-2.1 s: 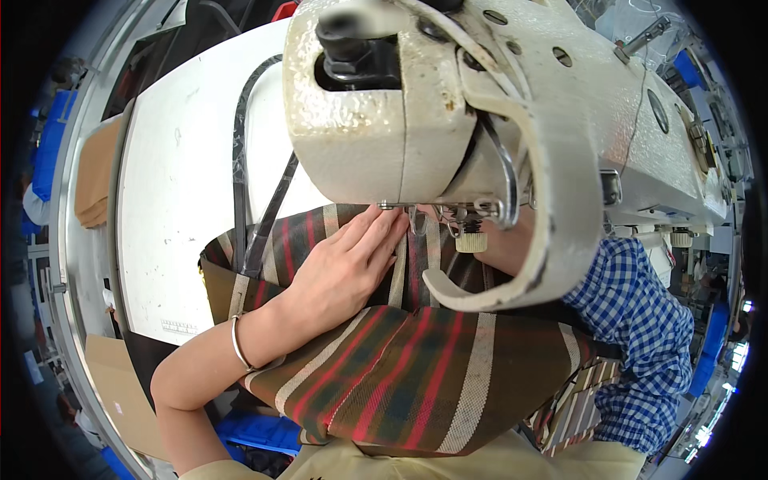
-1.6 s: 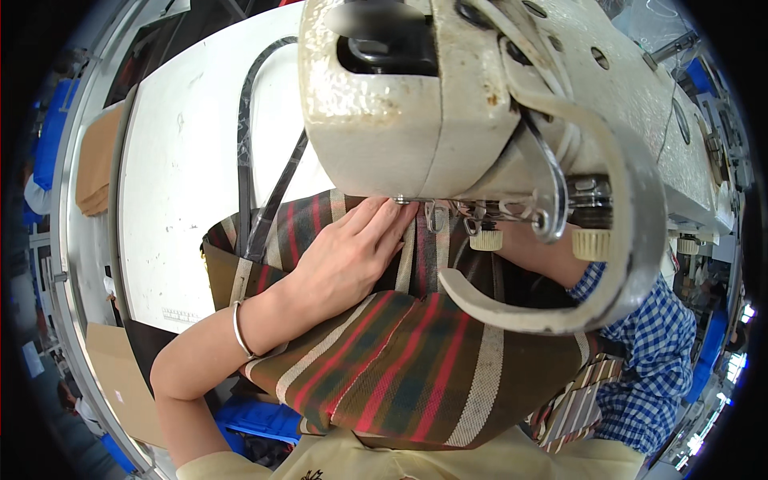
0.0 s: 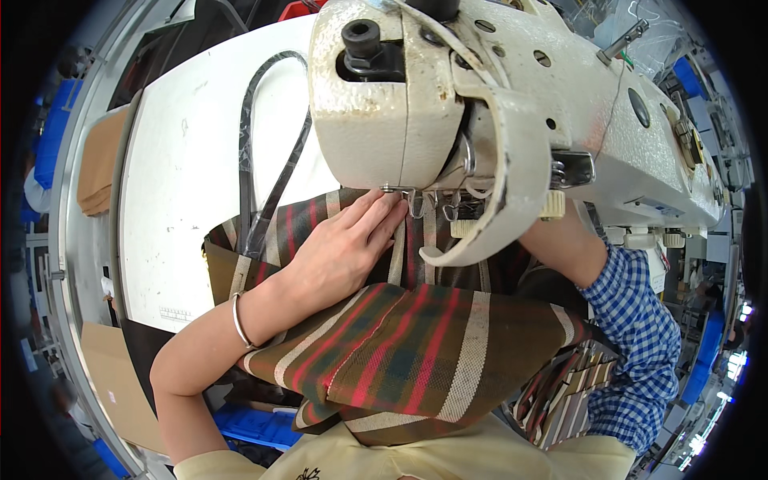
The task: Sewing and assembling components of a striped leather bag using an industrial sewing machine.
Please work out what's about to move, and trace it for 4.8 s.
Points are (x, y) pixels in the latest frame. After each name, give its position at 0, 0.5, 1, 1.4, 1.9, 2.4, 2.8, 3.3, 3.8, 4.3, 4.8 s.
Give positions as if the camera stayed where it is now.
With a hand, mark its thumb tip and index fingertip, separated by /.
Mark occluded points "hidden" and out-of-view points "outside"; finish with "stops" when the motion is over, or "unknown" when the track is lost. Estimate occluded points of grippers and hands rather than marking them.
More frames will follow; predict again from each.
brown striped leather bag with black handles: (408, 302) (407, 299) (407, 296) (411, 310) (401, 351) (390, 329) (393, 317) (399, 382) (397, 362) (386, 339) (384, 330)
left hand: (369, 250)/(398, 201) (369, 244)/(395, 201) (382, 242)/(393, 209) (382, 322)/(380, 277) (369, 392)/(353, 384) (358, 348)/(366, 327) (357, 338)/(360, 320) (295, 411)/(292, 405) (332, 404)/(378, 388) (360, 246)/(348, 204) (286, 173)/(259, 158)
right hand: (496, 197)/(490, 185) (488, 228)/(456, 201) (489, 224)/(451, 199) (511, 323)/(471, 265) (449, 426)/(457, 414) (430, 342)/(411, 311) (440, 327)/(427, 290) (510, 364)/(495, 346) (476, 356)/(436, 347) (462, 375)/(403, 354) (461, 376)/(414, 357)

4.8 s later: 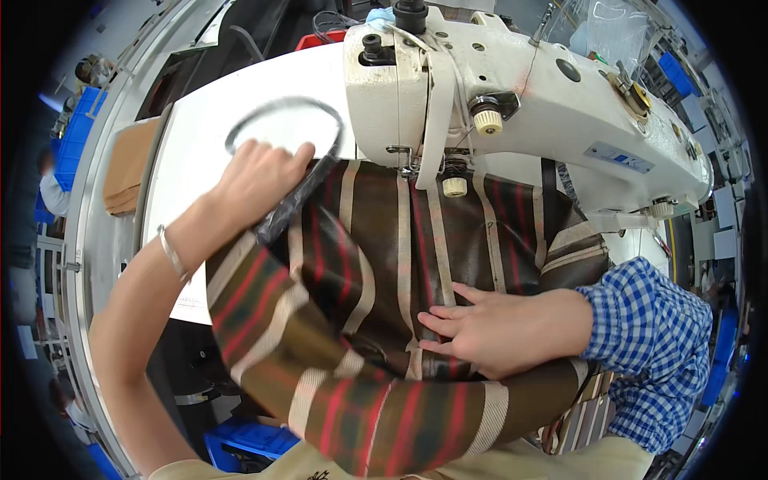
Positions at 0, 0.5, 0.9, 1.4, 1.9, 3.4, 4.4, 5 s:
brown striped leather bag with black handles: (396, 312) (405, 320) (409, 323) (400, 318) (403, 316) (413, 292) (404, 282) (393, 308)
left hand: (311, 175)/(287, 161) (369, 393)/(378, 325) (390, 312)/(378, 306) (405, 240)/(410, 242) (400, 279)/(411, 240) (412, 281)/(423, 241) (416, 247)/(428, 213) (401, 225)/(404, 223)
right hand: (471, 360)/(425, 345) (458, 370)/(427, 346) (467, 373)/(427, 346) (418, 290)/(421, 276) (434, 308)/(420, 275) (452, 312)/(433, 276) (457, 283)/(414, 264) (428, 288)/(412, 261)

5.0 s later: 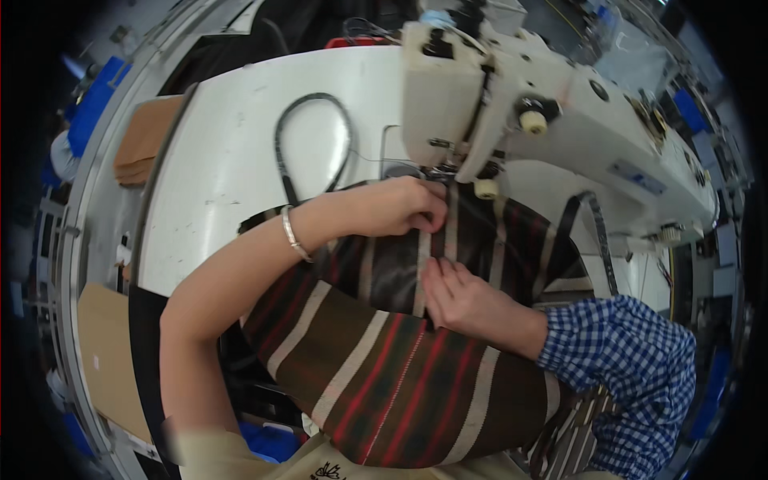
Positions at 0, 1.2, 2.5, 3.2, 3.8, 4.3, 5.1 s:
brown striped leather bag with black handles: (408, 312) (412, 322) (415, 317) (414, 323) (411, 336) (402, 339) (424, 301)
left hand: (425, 230)/(428, 228) (414, 286)/(432, 243) (409, 295)/(429, 247) (409, 291)/(422, 245) (409, 290)/(424, 248) (402, 282)/(411, 250) (408, 267)/(427, 231)
right hand: (445, 296)/(432, 266) (455, 327)/(436, 286) (451, 328)/(433, 287) (455, 325)/(434, 282) (461, 323)/(432, 281) (443, 308)/(426, 273) (532, 232)/(536, 223)

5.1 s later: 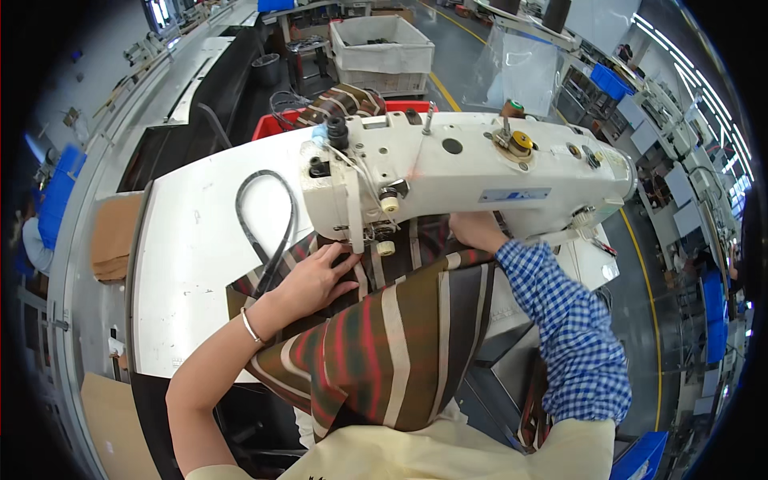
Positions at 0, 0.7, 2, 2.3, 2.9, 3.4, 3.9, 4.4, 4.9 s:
brown striped leather bag with black handles: (378, 312) (371, 346) (365, 331) (379, 344) (365, 356) (386, 317) (383, 353) (387, 357) (376, 363)
left hand: (354, 285)/(359, 254) (351, 402)/(355, 377) (333, 351)/(346, 314) (349, 368)/(355, 328) (338, 422)/(338, 410) (319, 394)/(323, 374) (334, 413)/(311, 393) (377, 314)/(382, 313) (371, 307)/(374, 307)
right hand: (451, 231)/(454, 224) (402, 399)/(396, 372) (380, 313)/(394, 297) (412, 363)/(404, 318) (407, 388)/(400, 372) (426, 354)/(419, 341) (430, 381)/(416, 369) (446, 391)/(430, 374) (398, 344)/(396, 334)

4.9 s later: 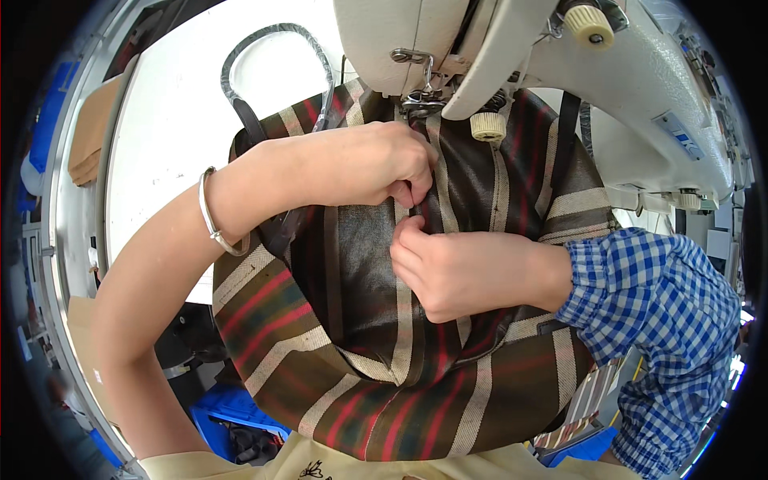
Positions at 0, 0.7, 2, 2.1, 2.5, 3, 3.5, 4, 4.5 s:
brown striped leather bag with black handles: (390, 288) (395, 274) (399, 277) (402, 280) (399, 279) (391, 275) (396, 275) stops
left hand: (396, 198)/(401, 199) (380, 256)/(409, 200) (378, 259)/(408, 200) (375, 259)/(407, 200) (378, 260)/(410, 202) (375, 257)/(405, 196) (374, 249)/(406, 189) (376, 235)/(401, 177) (381, 228)/(398, 172)
right hand: (427, 263)/(427, 248) (433, 312)/(414, 250) (458, 288)/(426, 235) (458, 290)/(426, 235) (436, 303)/(410, 240) (440, 294)/(410, 231) (442, 284)/(410, 225) (436, 276)/(409, 217) (452, 257)/(416, 204)

